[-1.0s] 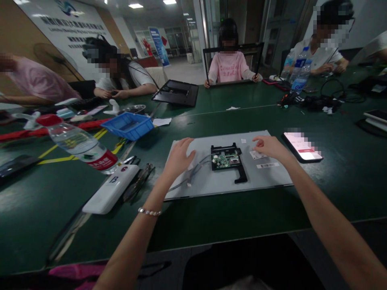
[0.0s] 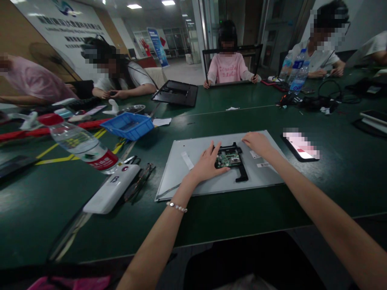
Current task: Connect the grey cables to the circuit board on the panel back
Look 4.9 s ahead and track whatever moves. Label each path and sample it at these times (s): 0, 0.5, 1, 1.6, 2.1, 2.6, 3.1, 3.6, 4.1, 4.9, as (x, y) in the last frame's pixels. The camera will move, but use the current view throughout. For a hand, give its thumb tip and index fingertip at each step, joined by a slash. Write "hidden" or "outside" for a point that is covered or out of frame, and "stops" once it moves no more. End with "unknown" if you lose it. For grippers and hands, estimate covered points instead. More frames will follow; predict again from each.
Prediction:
small white tape square: (244, 141) hidden hidden (229, 144) stops
short white tape strip: (254, 155) (254, 155) (254, 155) (254, 155) (255, 154) (255, 153) (246, 156) stops
left hand: (230, 170)/(221, 142) (229, 170)/(221, 143) (229, 170)/(221, 144) (229, 170)/(223, 142) (229, 169)/(237, 154) (228, 168)/(237, 152) (228, 168)/(237, 150) (228, 169)/(241, 157) (229, 169)/(242, 158) (190, 151)/(187, 144)
right hand: (245, 142)/(242, 144) (232, 145)/(229, 147) (231, 146)/(229, 149) (244, 141)/(241, 141) (263, 154)/(259, 150) (262, 153)/(257, 151) (248, 156)/(245, 157) (243, 158)/(240, 154) (244, 160)/(243, 159) (247, 150)/(245, 152)

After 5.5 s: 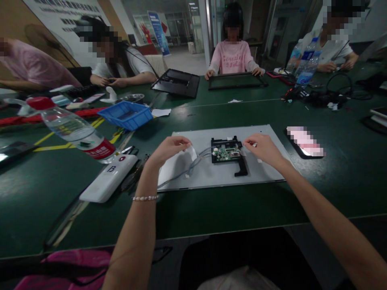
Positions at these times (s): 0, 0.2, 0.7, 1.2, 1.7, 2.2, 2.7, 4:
long white tape strip: (192, 152) (197, 161) (198, 163) (197, 162) (194, 158) (196, 162) (196, 161) (182, 154)
left hand: (190, 146)/(191, 146) (196, 152)/(197, 148) (198, 161)/(198, 159) (199, 166)/(198, 156) (196, 168)/(198, 152) (198, 160)/(198, 151) (195, 160)/(198, 151) (183, 145)/(189, 145)
right hand: (246, 144)/(243, 147) (247, 145)/(243, 147) (244, 145)/(241, 147) (214, 165)/(208, 161) (200, 173)/(201, 173) (200, 175)/(199, 174) stops

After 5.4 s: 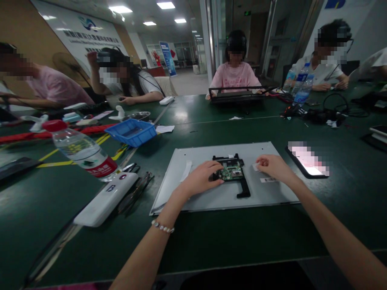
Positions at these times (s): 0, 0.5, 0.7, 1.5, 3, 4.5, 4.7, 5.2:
small white tape square: (232, 155) (236, 156) (238, 156) (245, 156) (248, 156) hidden hidden (232, 156)
short white tape strip: (256, 167) (267, 166) (267, 166) (267, 166) (267, 166) (267, 166) (267, 166) (262, 167)
left hand: (222, 181)/(226, 169) (222, 183)/(225, 170) (221, 183)/(225, 170) (220, 183)/(224, 169) (216, 175)/(220, 165) (218, 180)/(222, 168) stops
right hand: (258, 166)/(256, 163) (232, 158)/(228, 158) (236, 155)/(231, 156) (247, 160)/(243, 156) (251, 158)/(248, 156) (223, 157)/(221, 159) (224, 157)/(222, 159) (232, 158)/(228, 153)

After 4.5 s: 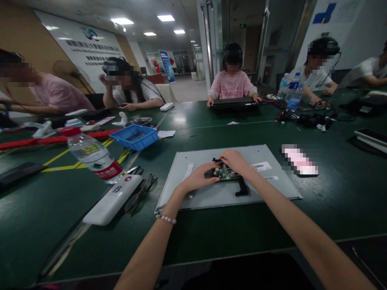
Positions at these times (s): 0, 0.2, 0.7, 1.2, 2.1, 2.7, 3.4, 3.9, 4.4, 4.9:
short white tape strip: (259, 165) (259, 165) (255, 166) (252, 166) (245, 167) (245, 167) (243, 169) (244, 170) (247, 172) (248, 174)
left hand: (218, 180)/(221, 168) (218, 180)/(221, 168) (218, 180)/(222, 167) (220, 179)/(232, 172) (236, 181)/(240, 170) (241, 185)/(243, 172) (237, 183)/(244, 174) (237, 183)/(245, 172) (195, 163)/(197, 153) (187, 157)/(188, 157)
right hand: (222, 159)/(221, 161) (223, 159)/(221, 161) (231, 160)/(227, 155) (257, 169)/(254, 164) (247, 168)/(248, 168) (247, 168)/(248, 167) (245, 172)/(245, 172) (246, 173)/(245, 173) (249, 168)/(247, 169) (249, 168)/(247, 170)

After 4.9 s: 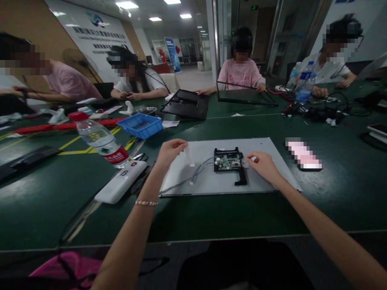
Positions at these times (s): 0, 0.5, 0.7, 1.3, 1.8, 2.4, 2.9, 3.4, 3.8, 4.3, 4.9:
long white tape strip: (189, 155) (201, 170) (203, 174) (203, 172) (200, 166) (197, 159) stops
short white tape strip: (245, 163) (246, 163) (245, 164) (246, 164) (245, 163) (257, 160) stops
left hand: (188, 146)/(189, 146) (197, 161)/(198, 155) (202, 169)/(204, 167) (204, 175)/(203, 166) (207, 179)/(208, 170) (198, 169)/(198, 170) (194, 166)/(196, 167) (191, 162)/(194, 162) (196, 89)/(202, 95) (218, 158)/(218, 146) (225, 172)/(225, 153)
right hand: (248, 159)/(246, 161) (248, 160)/(247, 162) (248, 161)/(246, 163) (248, 161)/(246, 164) (247, 165)/(245, 162) (260, 158)/(259, 155) (223, 153)/(221, 151) (246, 145)/(243, 146) (251, 148)/(247, 148) (251, 149)/(247, 148) (248, 152)/(246, 150)

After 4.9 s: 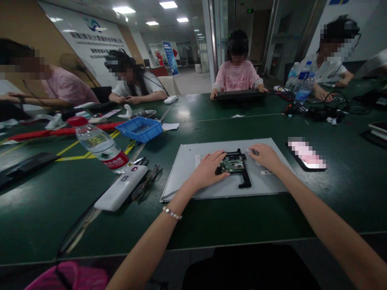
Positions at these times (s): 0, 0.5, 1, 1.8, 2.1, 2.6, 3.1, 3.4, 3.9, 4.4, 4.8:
small white tape square: (247, 151) (253, 146) (241, 145) (227, 149) (223, 150) stops
short white tape strip: (261, 163) (261, 163) (261, 163) (261, 163) (259, 162) (256, 161) (255, 161) (256, 161) (246, 163) stops
left hand: (229, 174)/(228, 154) (228, 175)/(229, 160) (228, 175)/(229, 161) (227, 176)/(229, 163) (227, 176)/(230, 162) (227, 175)/(231, 161) (228, 174)/(231, 161) (227, 174)/(231, 161) (227, 174)/(231, 161) (227, 174)/(231, 161) (224, 168)/(226, 155)
right hand: (251, 153)/(248, 151) (255, 148)/(251, 147) (242, 147)/(239, 145) (224, 152)/(224, 155) (240, 149)/(237, 148) (260, 163)/(258, 159) (263, 163)/(259, 162) (263, 163)/(261, 164) (251, 163)/(249, 165) (248, 165)/(247, 165) (251, 160)/(249, 162)

